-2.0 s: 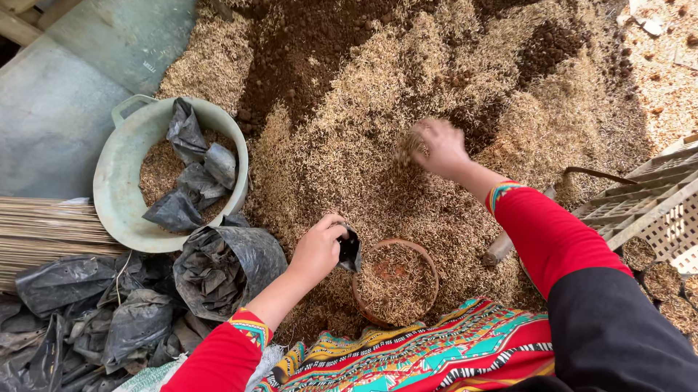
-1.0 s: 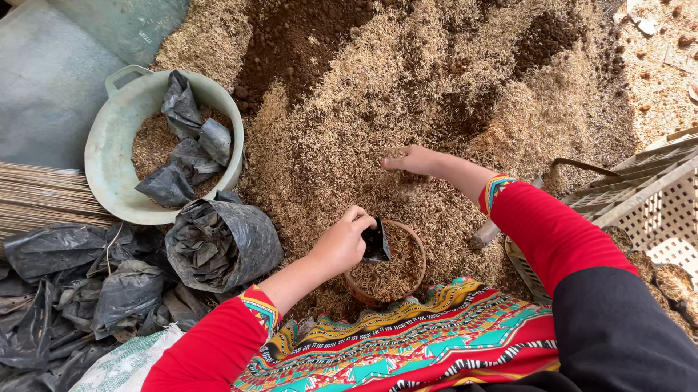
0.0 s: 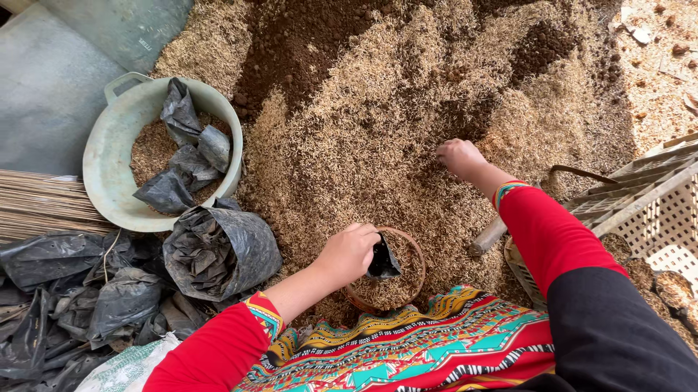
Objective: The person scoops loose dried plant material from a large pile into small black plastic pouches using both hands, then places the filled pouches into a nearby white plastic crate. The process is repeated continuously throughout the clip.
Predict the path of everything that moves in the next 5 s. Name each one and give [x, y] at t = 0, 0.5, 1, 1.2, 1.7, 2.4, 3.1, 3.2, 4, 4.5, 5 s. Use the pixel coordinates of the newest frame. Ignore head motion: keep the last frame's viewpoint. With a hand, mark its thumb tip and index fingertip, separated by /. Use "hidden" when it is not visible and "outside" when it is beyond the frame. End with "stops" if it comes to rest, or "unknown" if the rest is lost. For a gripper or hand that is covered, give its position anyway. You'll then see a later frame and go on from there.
right hand: [436, 160]/[438, 156] [404, 163]/[408, 164] [427, 159]/[421, 159] [426, 176]/[416, 164] [429, 162]/[429, 162] [447, 162]/[435, 155] [457, 180]/[445, 169] [448, 186]/[435, 175] [460, 173]/[466, 171] [466, 166]/[462, 163] [467, 191]/[452, 181]

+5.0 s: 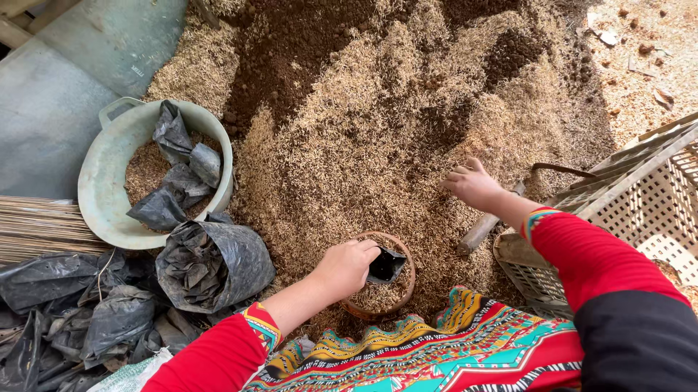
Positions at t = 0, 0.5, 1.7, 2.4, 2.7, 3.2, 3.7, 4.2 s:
left hand: [364, 266]/[373, 260] [363, 267]/[371, 262] [361, 270]/[372, 261] [365, 272]/[371, 269] [359, 275]/[367, 268] [358, 275]/[370, 264] [361, 264]/[372, 248] [358, 263]/[373, 242]
right hand: [457, 194]/[441, 185] [453, 186]/[452, 182] [441, 197]/[442, 195] [362, 209]/[354, 200] [379, 200]/[376, 194] [400, 177]/[388, 169] [387, 220]/[369, 206] [401, 167]/[415, 158]

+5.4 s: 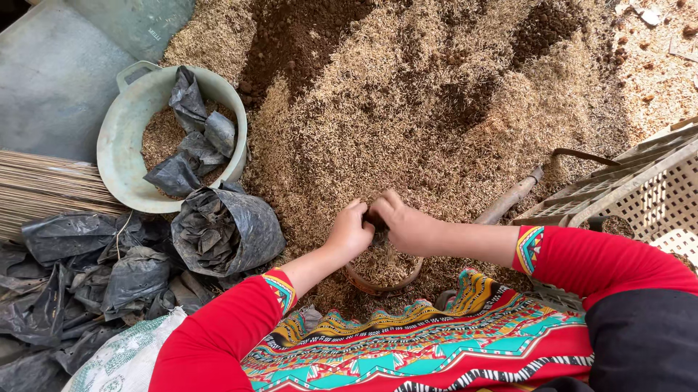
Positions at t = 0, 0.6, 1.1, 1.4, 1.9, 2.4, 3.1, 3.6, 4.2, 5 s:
small black plastic pouch: [374, 222] [390, 224] [388, 227] [387, 223] [372, 220] [377, 224] [386, 225] [373, 229] [377, 223] [379, 226]
left hand: [366, 225]/[371, 211] [366, 227]/[379, 216] [368, 223]/[383, 214] [368, 224]/[383, 204] [357, 222]/[368, 203] [359, 236]/[369, 207] [366, 217]/[380, 206] [357, 223]/[366, 216] [357, 226]/[370, 210] [371, 253]/[382, 241]
right hand: [392, 237]/[377, 215] [421, 179]/[411, 179] [406, 208]/[404, 194] [394, 175]/[389, 178] [390, 237]/[374, 231] [431, 192]/[435, 188] [397, 201]/[395, 181] [382, 226]/[371, 206] [401, 213]/[384, 214] [392, 215]/[386, 214]

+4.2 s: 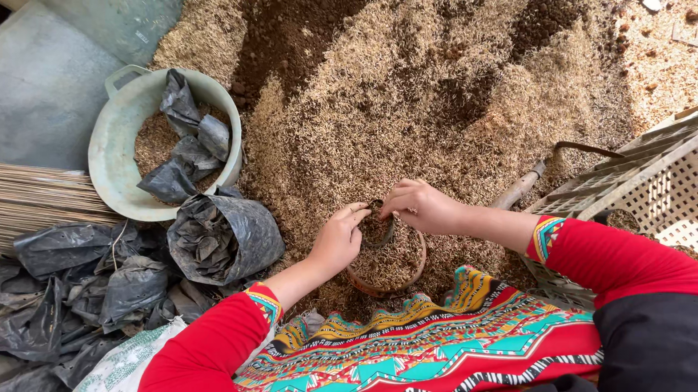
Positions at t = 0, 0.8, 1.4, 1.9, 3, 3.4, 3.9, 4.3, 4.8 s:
left hand: [356, 228]/[369, 212] [371, 256]/[382, 244] [375, 250]/[379, 236] [362, 223]/[380, 208] [354, 218]/[354, 212] [359, 225]/[357, 221] [359, 224]/[355, 223] [359, 225]/[359, 218] [367, 258]/[370, 227]
right hand: [401, 215]/[383, 216] [392, 216]/[386, 215] [408, 178]/[398, 170] [403, 191]/[421, 169] [391, 236]/[368, 232] [395, 235]/[383, 225] [395, 256]/[375, 249] [400, 212]/[384, 220] [384, 205]/[384, 185]

